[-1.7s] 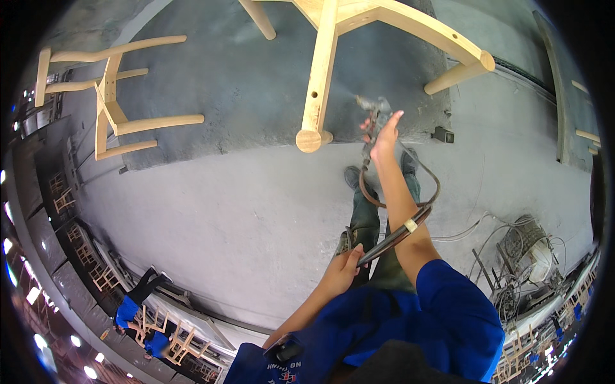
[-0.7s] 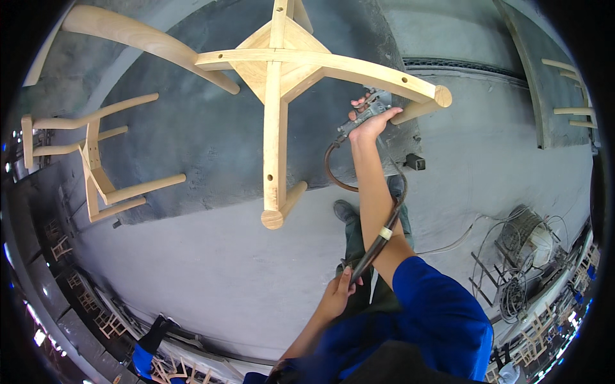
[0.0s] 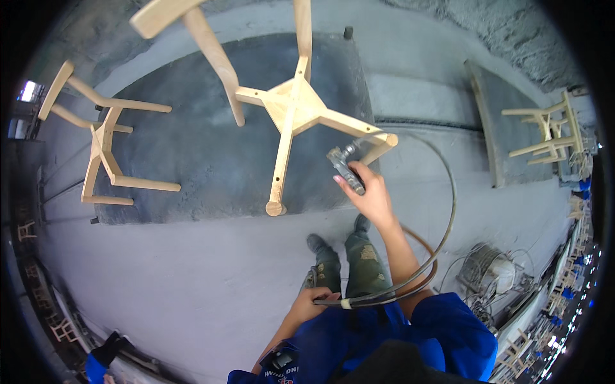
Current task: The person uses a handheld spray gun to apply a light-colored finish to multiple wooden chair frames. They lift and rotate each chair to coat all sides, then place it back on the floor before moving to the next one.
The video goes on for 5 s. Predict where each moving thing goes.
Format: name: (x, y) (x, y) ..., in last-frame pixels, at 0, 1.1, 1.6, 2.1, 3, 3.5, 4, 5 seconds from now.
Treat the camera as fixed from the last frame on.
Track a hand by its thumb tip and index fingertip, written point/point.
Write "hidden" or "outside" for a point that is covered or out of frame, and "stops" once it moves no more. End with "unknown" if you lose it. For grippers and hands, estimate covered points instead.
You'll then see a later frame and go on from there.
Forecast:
metal spray gun: (344, 165) (237, 156) (57, 176) hidden (464, 51) (449, 154) (432, 182) (364, 186)
taped pair of spray hoses: (346, 303) (359, 313) (304, 337) (365, 331) (468, 218) (456, 242) (441, 259) (371, 292)
light wooden chair frame: (293, 106) (293, 106) (293, 106) (293, 106) (293, 106) (289, 106) (285, 92) (266, 64)
left hand: (337, 298)/(332, 299) (353, 310)/(352, 308) (328, 296)/(329, 296) (352, 318)/(351, 313) (411, 197)/(410, 189) (286, 130)/(294, 142) (279, 113)/(287, 116) (306, 298)/(304, 303)
right hand: (340, 177)/(349, 166) (243, 167)/(247, 145) (79, 181)/(77, 157) unknown

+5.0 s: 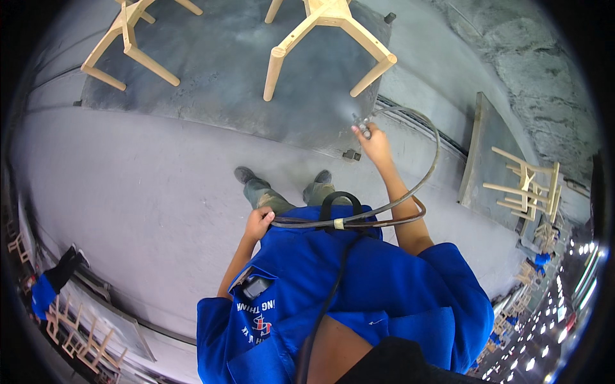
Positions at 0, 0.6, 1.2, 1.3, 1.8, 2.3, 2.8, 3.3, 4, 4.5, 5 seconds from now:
metal spray gun: (362, 126) (283, 64) (228, 58) (232, 40) (190, 26) (168, 52) outside (230, 124) (426, 229) (470, 237) (483, 255)
taped pair of spray hoses: (338, 224) (257, 244) (237, 233) (233, 231) (209, 205) (186, 202) (154, 203) (237, 225) (368, 235) (438, 227) (471, 245)
left hand: (274, 213)/(268, 220) (216, 217)/(222, 233) (233, 237)/(244, 248) (232, 235)/(243, 246) (231, 252)/(243, 261) (220, 265)/(233, 274) (202, 259)/(213, 266) (189, 241)/(199, 249) (362, 180)/(349, 187) (433, 190)/(422, 191) (478, 210)/(468, 209)
right hand: (355, 127)/(366, 125) (263, 77)/(289, 71) (216, 69)/(237, 61) (220, 52)/(242, 44) (186, 33)/(202, 24) (163, 57)/(176, 49) outside (214, 134)/(224, 127) (428, 233)/(417, 224) (472, 237)/(464, 234) (486, 254)/(481, 252)

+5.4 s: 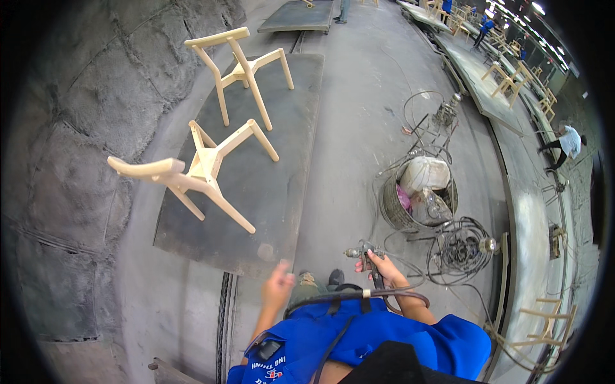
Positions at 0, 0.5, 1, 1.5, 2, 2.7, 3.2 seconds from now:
metal spray gun: (366, 257) (332, 186) (302, 142) (310, 100) (275, 79) (319, 121) (227, 139)
taped pair of spray hoses: (366, 294) (336, 220) (310, 173) (316, 134) (309, 106) (350, 148) (289, 176)
light wooden chair frame: (205, 165) (207, 156) (221, 154) (227, 127) (238, 109) (193, 157) (178, 150)
left hand: (286, 274)/(281, 272) (162, 187)/(137, 153) (225, 170)/(197, 148) (213, 138)/(189, 138) (205, 91)/(173, 113) (222, 170)/(205, 183) (216, 174)/(213, 184)
right hand: (370, 250)/(361, 257) (336, 181)/(327, 191) (304, 140)/(299, 150) (313, 90)/(308, 108) (284, 69)/(275, 86) (316, 113)/(319, 127) (232, 126)/(227, 144)

